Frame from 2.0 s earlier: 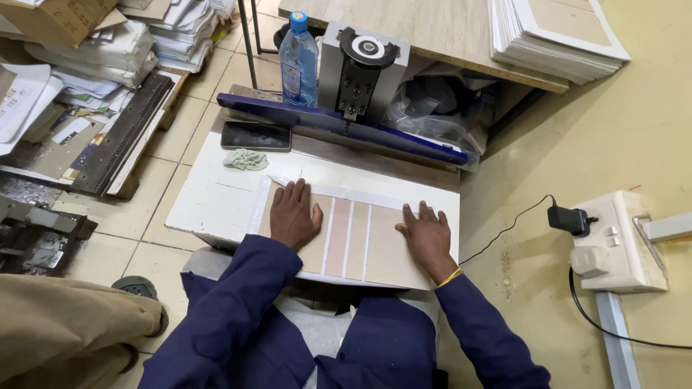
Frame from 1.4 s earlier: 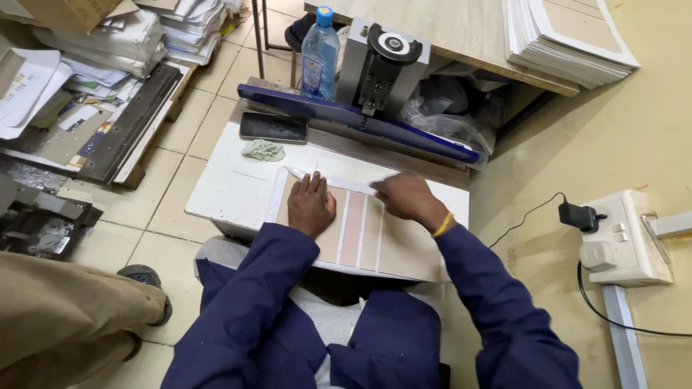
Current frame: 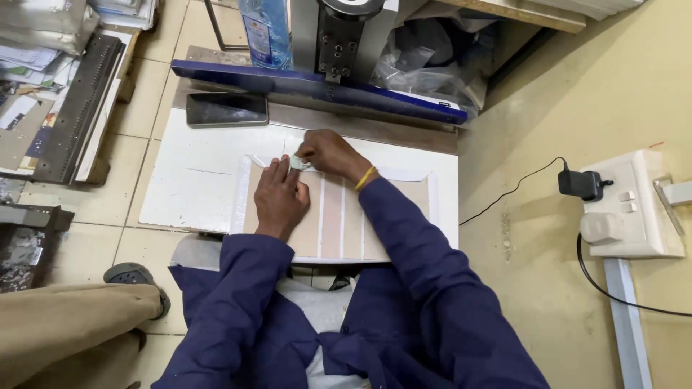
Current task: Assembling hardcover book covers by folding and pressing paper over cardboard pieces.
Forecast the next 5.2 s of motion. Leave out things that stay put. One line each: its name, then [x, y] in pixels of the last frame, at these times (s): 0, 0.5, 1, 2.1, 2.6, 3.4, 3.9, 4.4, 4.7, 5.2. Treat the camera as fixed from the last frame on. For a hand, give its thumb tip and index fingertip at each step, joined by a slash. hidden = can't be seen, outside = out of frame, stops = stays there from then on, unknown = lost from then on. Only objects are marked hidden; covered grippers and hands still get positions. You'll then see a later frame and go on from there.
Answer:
cardboard book cover with white paper edges: [339, 214] [342, 214] [335, 217] [336, 216] [342, 227] [330, 240] [330, 258] [385, 288] [376, 310] [453, 321]
crumpled pale green cloth: [299, 162] [410, 170] [298, 164] [365, 176] [389, 138] [325, 117] [314, 116] [303, 115] stops
left hand: [298, 182]/[298, 163] [297, 181]/[297, 166] [295, 183]/[296, 168] [291, 186]/[291, 186] [330, 253]/[328, 277] [277, 267]/[257, 252] [276, 244]/[268, 233] [382, 236]/[370, 264] [442, 259]/[407, 274] [326, 334]/[316, 315]
right hand: [301, 163]/[300, 162] [415, 172]/[412, 167] [298, 163]/[297, 162] [370, 177]/[370, 174] [396, 144]/[393, 135] [335, 134]/[338, 134] [270, 231]/[218, 196] [389, 240]/[390, 242] [450, 249]/[455, 255] outside

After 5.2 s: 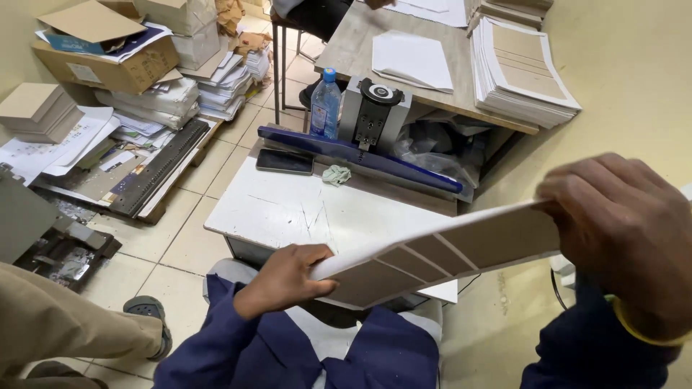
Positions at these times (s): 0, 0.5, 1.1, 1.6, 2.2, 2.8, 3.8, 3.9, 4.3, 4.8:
cardboard book cover with white paper edges: [427, 259] [377, 256] [363, 240] stops
left hand: [337, 286]/[331, 273] [310, 210]/[305, 204] [318, 203]/[314, 198] [360, 213]/[359, 206] [363, 217]/[362, 213] [365, 221]/[371, 203] [363, 223]/[368, 213] [362, 224]/[369, 215] [353, 219]/[355, 206] [353, 220]/[354, 211]
right hand: [538, 192]/[547, 198] [451, 219]/[451, 217] [389, 220]/[394, 209] [360, 225]/[367, 207] [364, 220]/[370, 213] [368, 224]/[369, 215] [376, 232]/[383, 216] [376, 233]/[384, 217] [387, 235]/[397, 214] [386, 231]/[398, 220]

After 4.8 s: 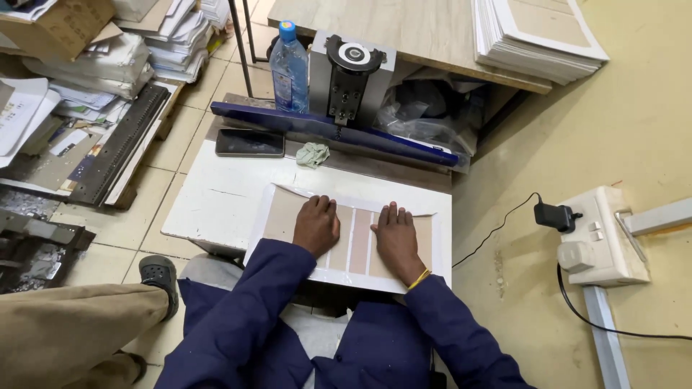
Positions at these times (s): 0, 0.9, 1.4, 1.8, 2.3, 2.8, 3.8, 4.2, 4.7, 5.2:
crumpled pale green cloth: [313, 155] [313, 155] [313, 155] [313, 155] [342, 197] [340, 196] [366, 210] [415, 214] [285, 187] [334, 159]
left hand: [334, 216]/[335, 204] [309, 212]/[314, 197] [307, 208]/[300, 191] [308, 209]/[302, 193] [306, 212]/[299, 197] [307, 208]/[307, 195] [310, 210]/[308, 197] [310, 211]/[308, 201] [308, 213]/[308, 210] [293, 270]/[293, 290]
right hand: [372, 225]/[385, 209] [392, 228]/[400, 214] [399, 232]/[406, 214] [371, 214]/[379, 220] [343, 207]/[345, 202] [342, 205]/[344, 200] [367, 219]/[370, 216] [417, 222]/[417, 218] [287, 197]/[287, 192] [336, 172]/[337, 158]

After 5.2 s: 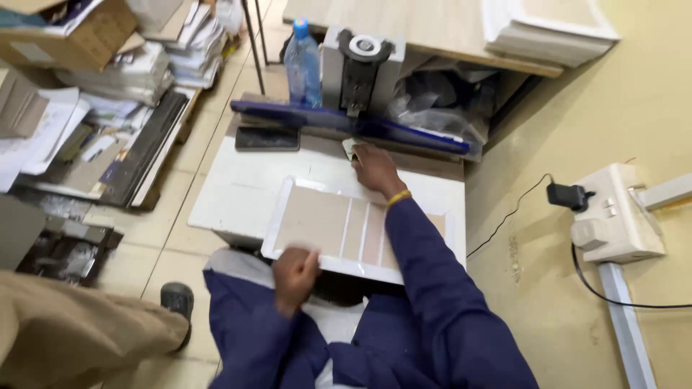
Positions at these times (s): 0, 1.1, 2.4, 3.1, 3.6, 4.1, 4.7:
cardboard book cover with white paper edges: [363, 231] [347, 264] [335, 271] [363, 274] [368, 275] [365, 275] [355, 266]
left hand: [315, 251]/[315, 270] [304, 177]/[303, 172] [279, 191]/[278, 185] [311, 190]/[311, 185] [323, 191]/[333, 187] [336, 198]/[338, 194] [327, 186]/[328, 184]
right hand: [353, 161]/[353, 148] [402, 190]/[400, 174] [378, 192]/[372, 194] [409, 184]/[410, 196] [423, 191]/[422, 199] [415, 204]/[407, 199] [394, 193]/[395, 189]

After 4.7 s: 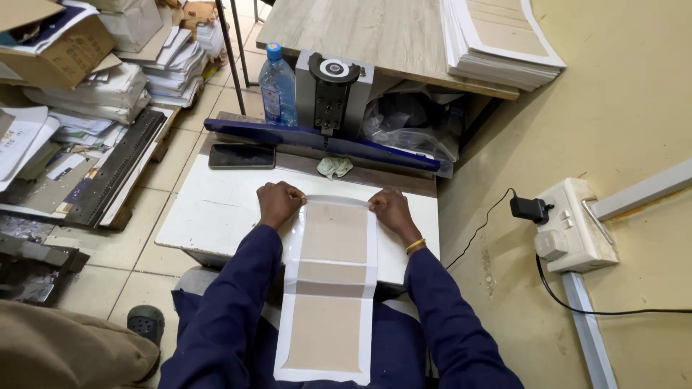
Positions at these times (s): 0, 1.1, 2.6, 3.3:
crumpled pale green cloth: [334, 166] [334, 166] [368, 214] [285, 165]
left hand: [302, 200]/[303, 198] [323, 215]/[321, 193] [322, 212]/[324, 202] [304, 241]/[305, 252]
right hand: [370, 207]/[370, 203] [328, 220]/[326, 211] [370, 217]/[372, 215] [292, 173]/[291, 156]

